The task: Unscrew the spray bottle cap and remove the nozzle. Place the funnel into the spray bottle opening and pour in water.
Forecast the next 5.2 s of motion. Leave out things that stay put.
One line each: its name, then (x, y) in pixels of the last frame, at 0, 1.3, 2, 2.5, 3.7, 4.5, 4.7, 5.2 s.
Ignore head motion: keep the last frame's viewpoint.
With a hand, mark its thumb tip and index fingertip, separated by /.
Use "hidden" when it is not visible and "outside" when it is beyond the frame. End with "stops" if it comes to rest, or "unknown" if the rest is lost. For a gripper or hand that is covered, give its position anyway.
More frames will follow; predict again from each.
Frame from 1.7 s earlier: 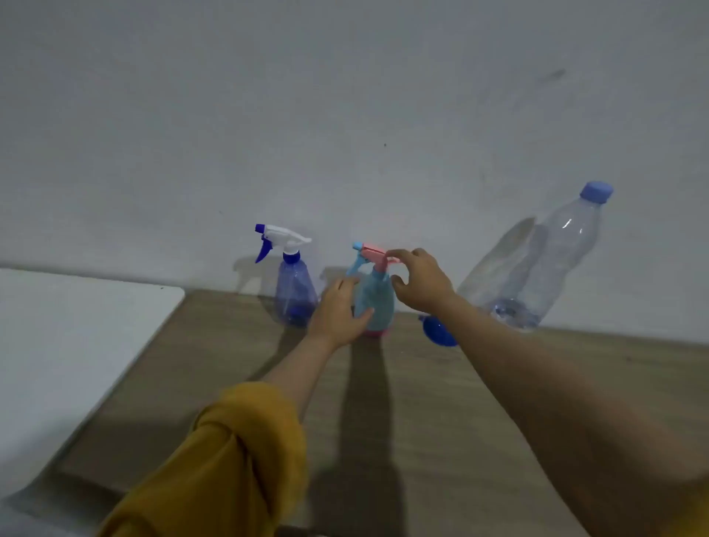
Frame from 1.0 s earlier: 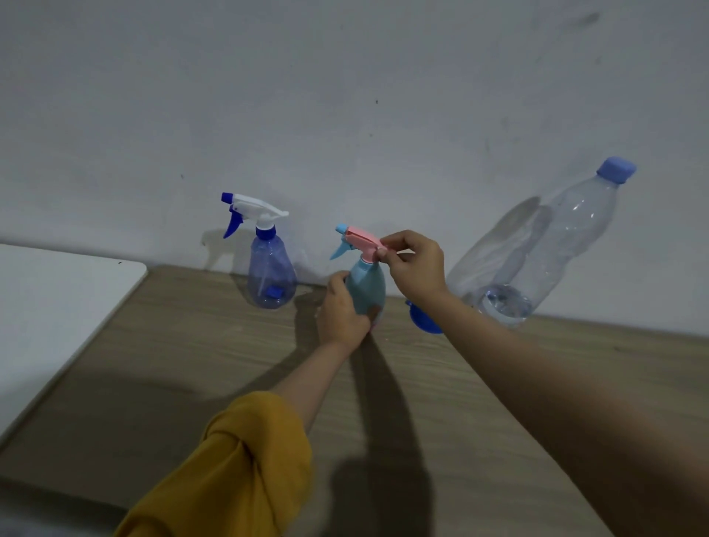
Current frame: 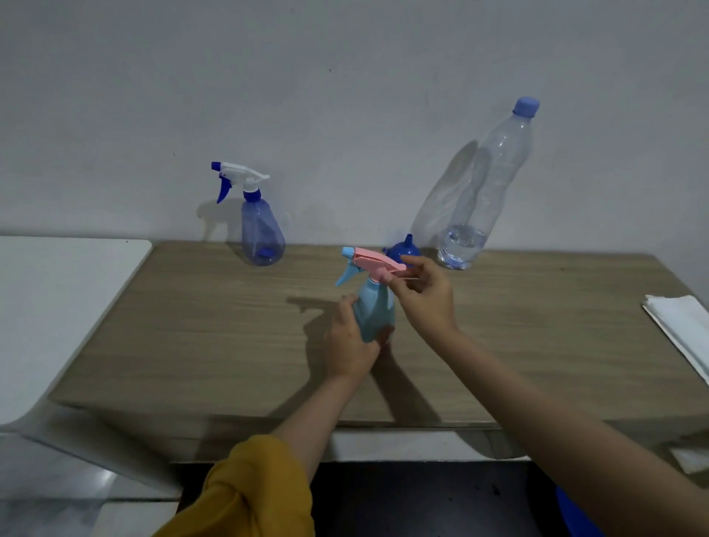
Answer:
pink and blue spray nozzle: (374, 262) (379, 267) (377, 267) (379, 266) (442, 165) (414, 305) stops
left hand: (392, 329)/(356, 301) (388, 332)/(352, 301) (372, 320)/(352, 299) (374, 321)/(356, 302) (389, 328)/(353, 299) stops
right hand: (384, 275)/(397, 263) (368, 289)/(384, 278) (365, 290)/(388, 279) (364, 291)/(383, 281) (439, 191)/(456, 192) (419, 296)/(440, 291) (420, 270)/(416, 244) (419, 268)/(389, 250)

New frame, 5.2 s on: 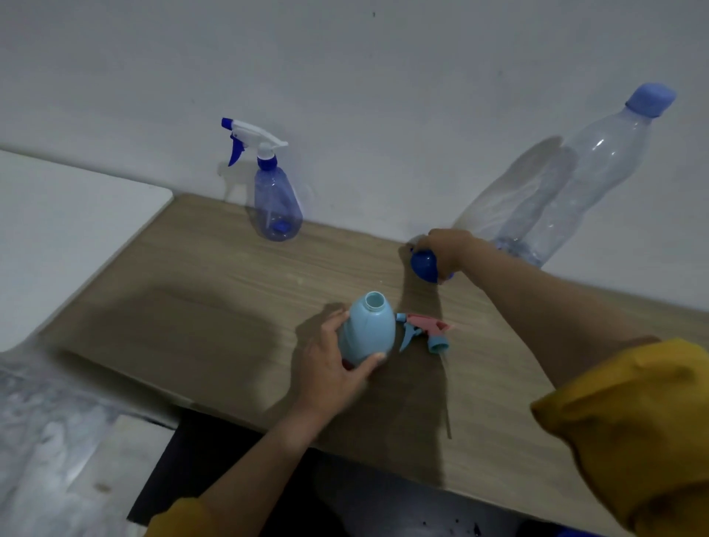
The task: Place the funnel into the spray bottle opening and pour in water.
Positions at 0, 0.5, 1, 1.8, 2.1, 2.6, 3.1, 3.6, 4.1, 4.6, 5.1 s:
blue funnel: (428, 264) (411, 239) (387, 256) (373, 285) stops
large clear plastic water bottle: (571, 194) (571, 194) (571, 194) (571, 194) (571, 194) (571, 194) (574, 213) (591, 221) (624, 333) (600, 328) (596, 328)
small blue bottle cap: (651, 99) (651, 99) (651, 99) (651, 99) (651, 99) (651, 99) (652, 99) (686, 109) outside outside outside
left hand: (381, 356)/(343, 310) (382, 357)/(344, 311) (378, 360)/(346, 314) (392, 347)/(337, 284) (421, 315)/(347, 238) (510, 252)/(415, 184) (636, 201)/(576, 148) (632, 208)/(592, 157) (684, 325)/(644, 246) (663, 338)/(614, 256) (651, 339)/(608, 257)
right hand: (444, 281)/(416, 250) (397, 256)/(399, 206) (384, 284)/(414, 251) (386, 326)/(429, 267) (462, 290)/(498, 250) (616, 159)/(647, 138) (633, 110)/(640, 98) (663, 109)/(675, 106) outside outside outside

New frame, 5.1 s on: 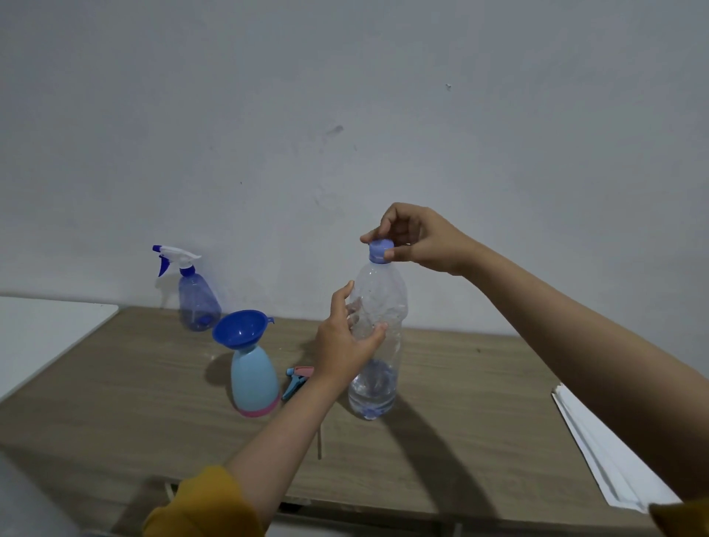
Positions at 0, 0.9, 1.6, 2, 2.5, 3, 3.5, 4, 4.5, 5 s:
large clear plastic water bottle: (377, 332) (377, 330) (377, 327) (364, 324) (323, 357) (341, 405) (337, 405) (348, 399) (349, 405) (314, 373)
small blue bottle cap: (381, 248) (436, 333) (431, 422) stops
left hand: (387, 326)/(353, 283) (386, 326)/(352, 282) (389, 327)/(354, 282) (311, 328)/(281, 274) (245, 343)/(214, 302) (241, 345)/(232, 311) (238, 347)/(232, 310) (238, 346)/(232, 308) (238, 346)/(232, 308) (243, 343)/(231, 310)
right hand: (385, 257)/(384, 238) (428, 338)/(439, 340) (400, 348)/(424, 321) (335, 312)/(382, 248) (278, 330)/(262, 260) (266, 363)/(245, 298) (262, 363)/(238, 304) (269, 366)/(243, 312) (270, 370)/(244, 310) (273, 345)/(259, 268)

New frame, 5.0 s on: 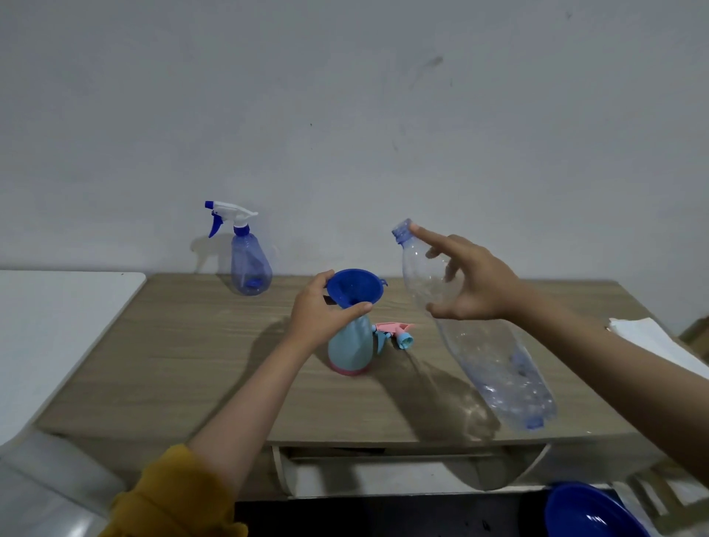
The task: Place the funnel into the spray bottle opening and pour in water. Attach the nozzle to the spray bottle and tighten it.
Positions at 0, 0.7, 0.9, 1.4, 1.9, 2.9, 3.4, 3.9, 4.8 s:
light blue spray bottle body: (351, 343) (351, 343) (351, 343) (351, 343) (354, 339) (333, 341) stops
pink and blue spray nozzle: (392, 329) (392, 329) (392, 329) (392, 329) (392, 329) (392, 329) (392, 329) (389, 329) (364, 210)
blue funnel: (354, 288) (351, 289) (353, 289) (355, 288) (346, 287) (388, 364) (367, 384) stops
large clear plastic water bottle: (476, 329) (488, 285) stops
left hand: (372, 304)/(337, 271) (372, 305)/(334, 273) (371, 306)/(333, 271) (371, 323)/(336, 287) (370, 335)/(343, 313) (341, 340)/(319, 317) stops
right hand: (428, 305)/(413, 223) (470, 268)/(529, 208) (472, 265)/(545, 214) (357, 296)/(358, 233) (339, 309)/(327, 258) (372, 383)/(390, 344) (364, 383)/(394, 350) (398, 335)/(398, 325) (357, 230)/(378, 209)

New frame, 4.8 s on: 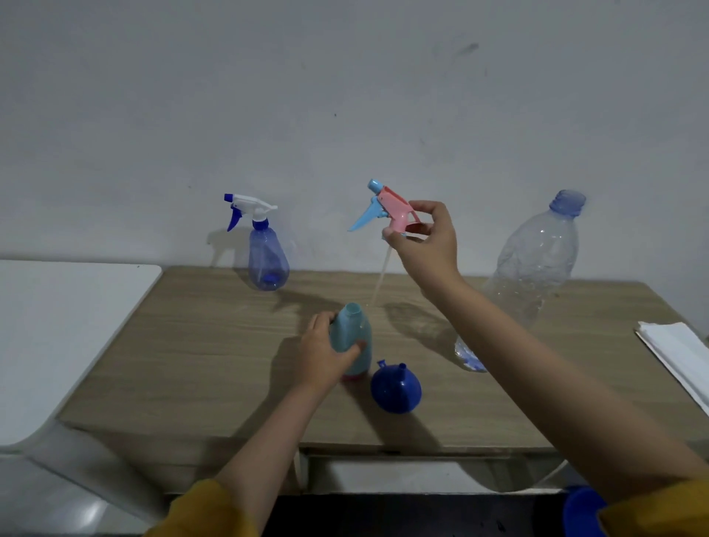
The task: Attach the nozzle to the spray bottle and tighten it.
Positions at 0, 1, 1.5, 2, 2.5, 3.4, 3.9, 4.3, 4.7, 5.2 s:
pink and blue spray nozzle: (394, 207) (352, 284) (349, 290) (354, 283) (349, 284) (359, 285) stops
right hand: (387, 228)/(409, 206) (343, 309)/(364, 285) (347, 311)/(360, 282) (349, 304)/(351, 302) (346, 315)/(349, 302) (335, 312)/(353, 301) (347, 315)/(355, 299) stops

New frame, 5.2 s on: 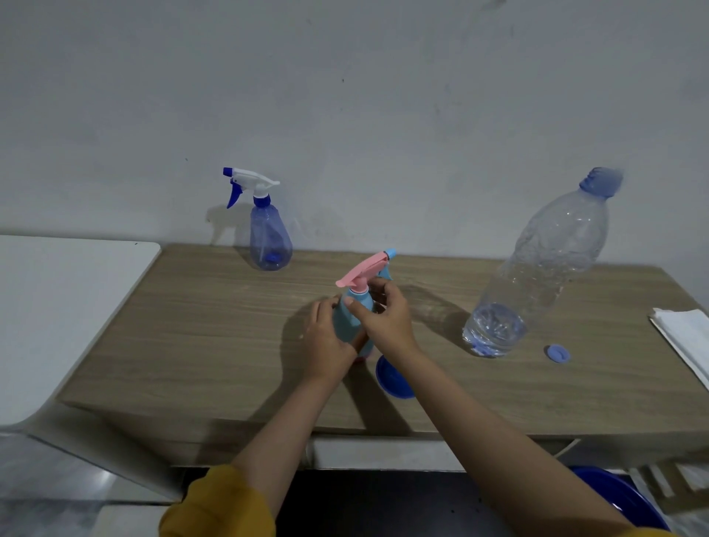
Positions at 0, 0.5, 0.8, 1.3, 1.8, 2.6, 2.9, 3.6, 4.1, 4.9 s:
light blue spray bottle body: (352, 327) (350, 326) (349, 325) (349, 324) (347, 323) (350, 390) (339, 413) (389, 444) (353, 346) (346, 262)
pink and blue spray nozzle: (364, 270) (365, 270) (365, 271) (365, 271) (365, 270) (316, 301) (301, 330) (345, 351) (350, 247) (344, 191)
left hand: (370, 329)/(343, 302) (369, 333)/(344, 304) (365, 329)/(343, 305) (363, 329)/(343, 306) (354, 326)/(341, 305) (252, 371)/(203, 346) (224, 387)/(164, 362) (249, 399)/(194, 361) (343, 351)/(301, 293) (359, 285)/(327, 248)
right hand: (348, 298)/(362, 282) (351, 298)/(358, 282) (347, 294)/(361, 284) (348, 296)/(360, 287) (346, 294)/(392, 276) (306, 327)/(310, 327) (295, 357)/(293, 344) (340, 377)/(324, 367) (319, 256)/(332, 233) (343, 206)/(342, 178)

